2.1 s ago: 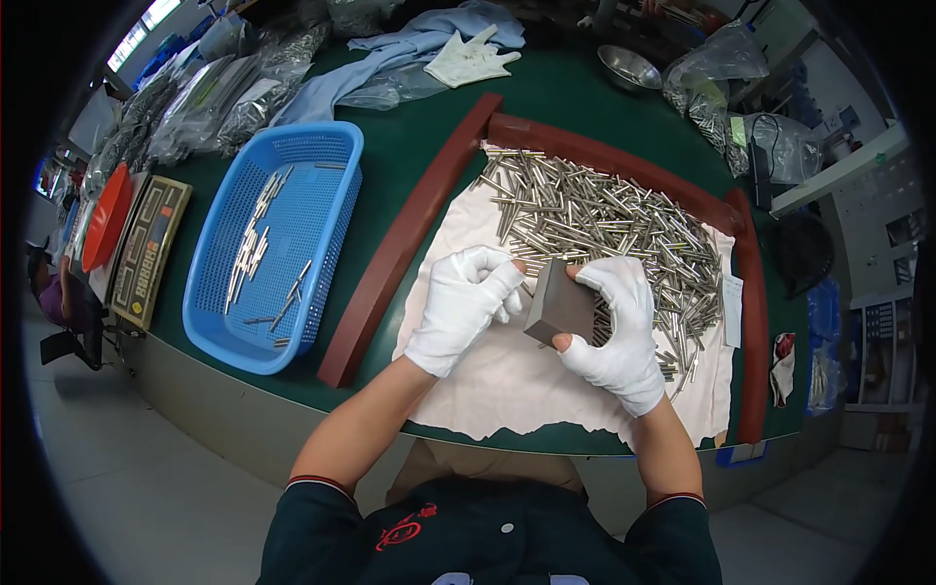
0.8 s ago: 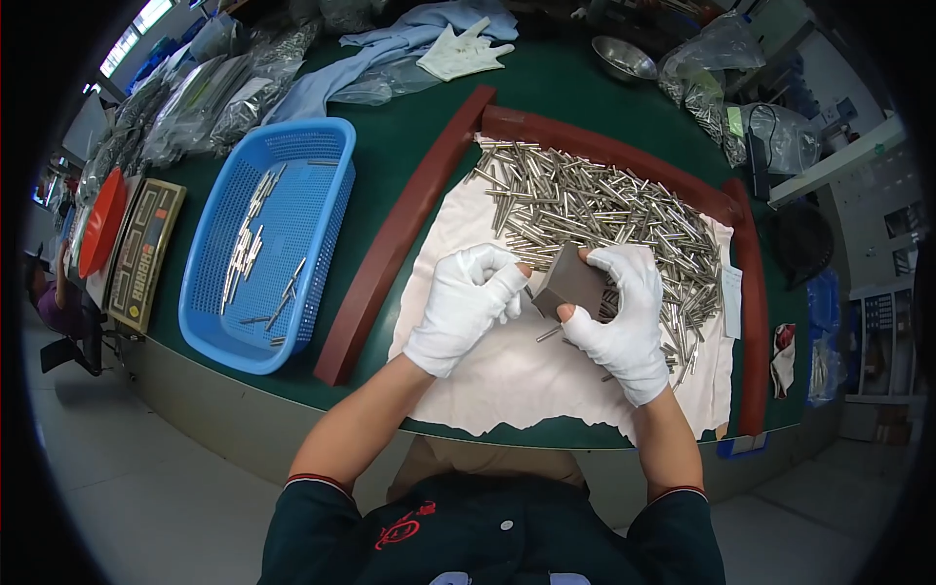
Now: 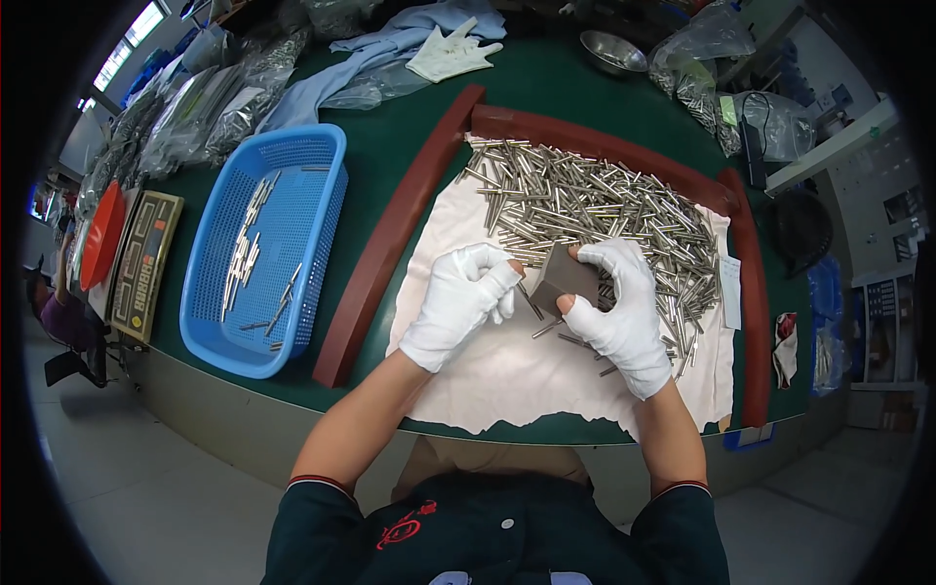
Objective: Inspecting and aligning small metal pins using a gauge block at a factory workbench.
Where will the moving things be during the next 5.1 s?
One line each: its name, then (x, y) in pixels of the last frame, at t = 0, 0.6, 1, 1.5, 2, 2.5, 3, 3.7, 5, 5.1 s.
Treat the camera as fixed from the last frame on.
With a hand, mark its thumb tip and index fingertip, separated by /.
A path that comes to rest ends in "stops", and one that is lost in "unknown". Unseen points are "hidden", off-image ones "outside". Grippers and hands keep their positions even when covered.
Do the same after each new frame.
gray rectangular block: (565, 282) (556, 289) (551, 291) (568, 276) (564, 279) (555, 287) (562, 281) (574, 261) (621, 244) (626, 239)
small metal pin: (529, 300) (521, 290) (516, 291) (527, 300) (526, 300) (520, 290) (520, 292) (523, 293) (563, 293) (570, 294)
left hand: (514, 263)/(513, 277) (513, 264)/(512, 278) (512, 262)/(512, 279) (510, 260)/(514, 277) (512, 258)/(516, 277) (511, 259)/(515, 272) (514, 261)/(515, 274) (504, 250)/(511, 269) (530, 298)/(539, 294) (544, 306)/(552, 297)
right hand: (551, 308)/(574, 263) (544, 316)/(570, 267) (543, 318)/(570, 267) (553, 300)/(577, 259) (553, 305)/(578, 260) (546, 314)/(578, 259) (547, 316)/(579, 259) (563, 292)/(594, 236) (672, 247)/(606, 218) (678, 241)/(606, 216)

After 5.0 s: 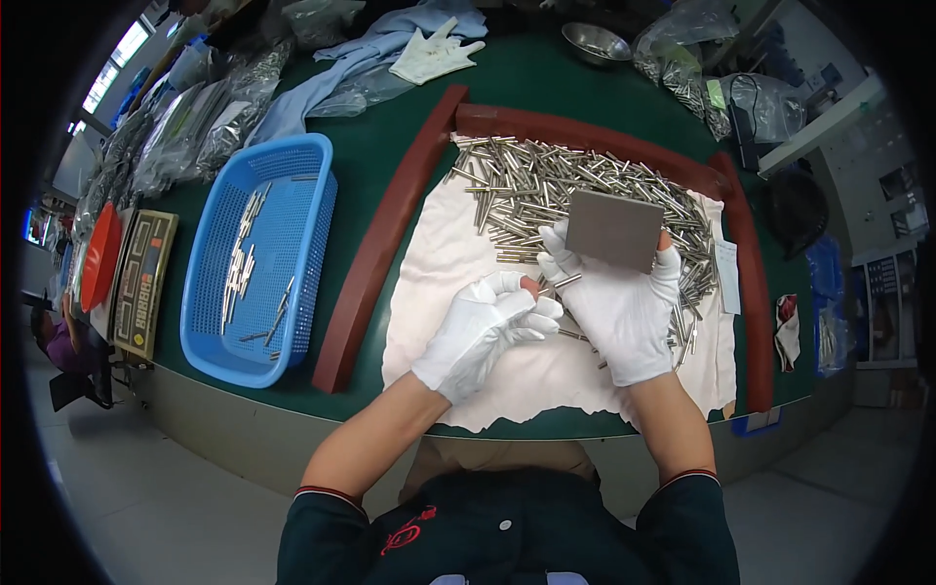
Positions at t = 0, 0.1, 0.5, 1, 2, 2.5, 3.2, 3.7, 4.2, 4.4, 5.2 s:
gray rectangular block: (614, 231) (619, 226) (634, 235) (619, 243) (605, 249) (607, 249) (603, 251) (564, 278) (557, 284) (561, 286) (573, 276)
small metal pin: (559, 284) (567, 284) (565, 296) (560, 303) (552, 311) (553, 312) (549, 322) (515, 256) (531, 263) (536, 264) (540, 276)
left hand: (527, 290)/(535, 286) (541, 298)/(549, 289) (551, 311)/(554, 300) (557, 309)/(557, 313) (550, 319)/(547, 322) (551, 321)/(550, 323) (539, 335)/(545, 331) (511, 279)/(515, 262) (517, 288)/(525, 268) (517, 291)/(529, 274) (526, 301)/(536, 287)
right hand: (666, 231)/(598, 207) (672, 226)/(598, 204) (682, 230)/(607, 208) (677, 231)/(616, 216) (661, 234)/(604, 220) (657, 230)/(611, 228) (652, 229)/(601, 223) (541, 319)/(582, 240) (533, 337)/(574, 248) (537, 337)/(576, 249) (548, 324)/(587, 244)

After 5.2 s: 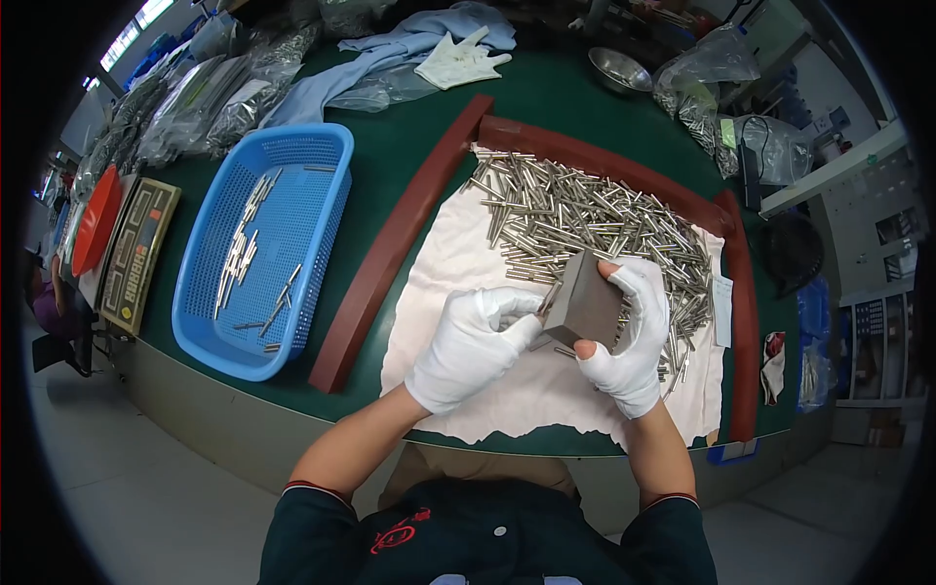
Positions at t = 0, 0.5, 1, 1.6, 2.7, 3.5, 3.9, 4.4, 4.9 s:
gray rectangular block: (582, 303) (581, 304) (579, 310) (604, 299) (618, 280) (611, 276) (614, 277) stops
small metal pin: (547, 298) (547, 299) (551, 302) (541, 292) (567, 329) (559, 342) (556, 341) stops
left hand: (532, 322)/(542, 308) (532, 319)/(545, 307) (531, 327)/(540, 313) (526, 326)/(541, 313) (549, 345)/(552, 361) (552, 352)/(559, 356) (550, 350)/(559, 353) (549, 351)/(559, 353) (545, 355)/(565, 342)
right hand: (555, 347)/(598, 273) (554, 347)/(599, 272) (552, 356)/(593, 279) (611, 330)/(611, 252) (683, 278)/(598, 244) (669, 265)/(601, 244) (663, 264)/(611, 251) (666, 265)/(617, 253) (667, 266)/(619, 252)

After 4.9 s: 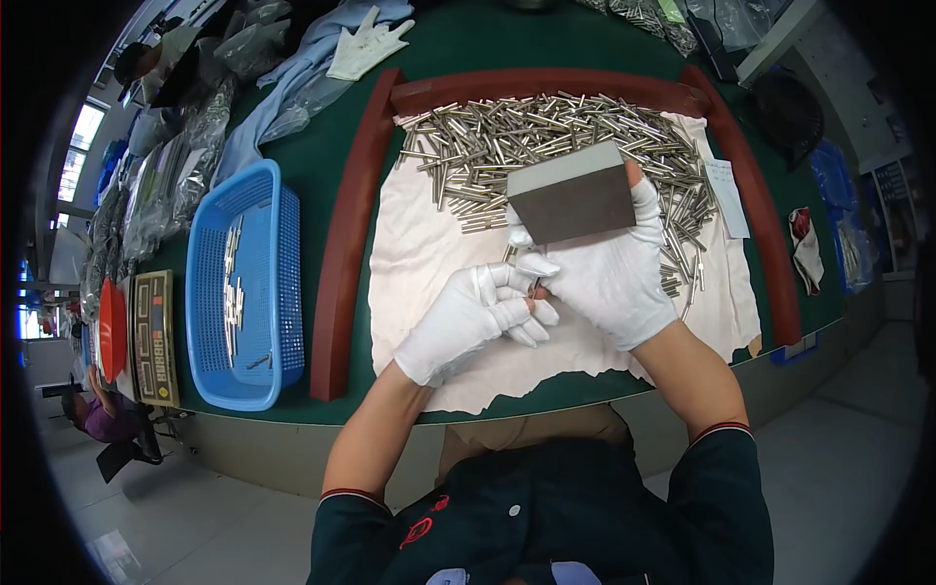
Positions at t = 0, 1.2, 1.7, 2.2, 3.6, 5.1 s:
gray rectangular block: (572, 195) (506, 263) (511, 263) (512, 255) (517, 254) (588, 188)
small metal pin: (534, 290) (488, 240) (494, 246) (495, 248) (494, 250) (510, 238)
left hand: (526, 301)/(547, 280) (474, 259)/(474, 240) (478, 261)/(480, 243) (480, 268)/(484, 248) (482, 266)/(486, 250) (507, 273)/(517, 264)
right hand: (623, 160)/(557, 164) (484, 329)/(524, 208) (489, 323)/(531, 204) (489, 327)/(534, 203) (494, 313)/(547, 196) (630, 190)/(578, 154)

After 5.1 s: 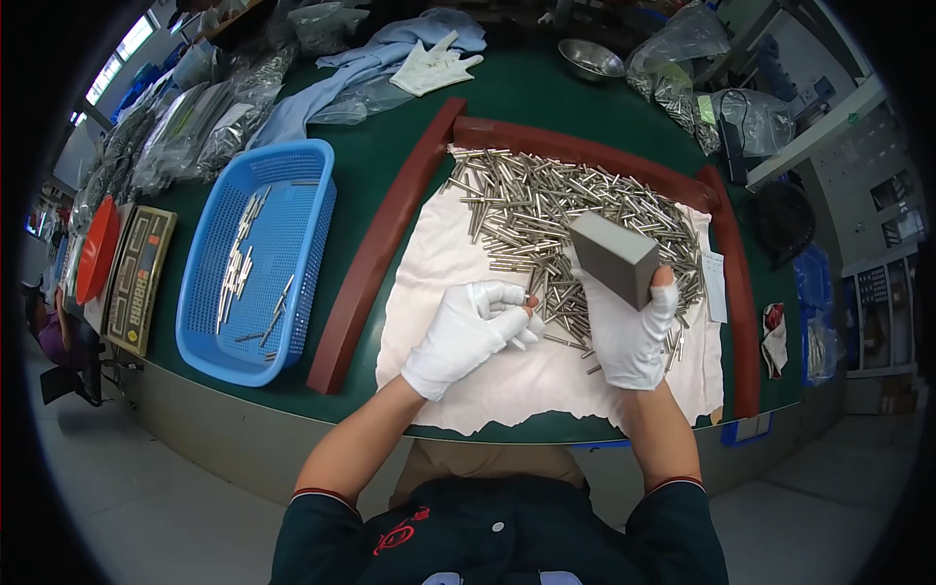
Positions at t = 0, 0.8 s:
gray rectangular block: (614, 257) (589, 258)
small metal pin: (531, 284) (543, 327)
left hand: (522, 314)/(530, 307) (535, 330)/(545, 336)
right hand: (650, 267)/(609, 227) (648, 243)/(568, 231)

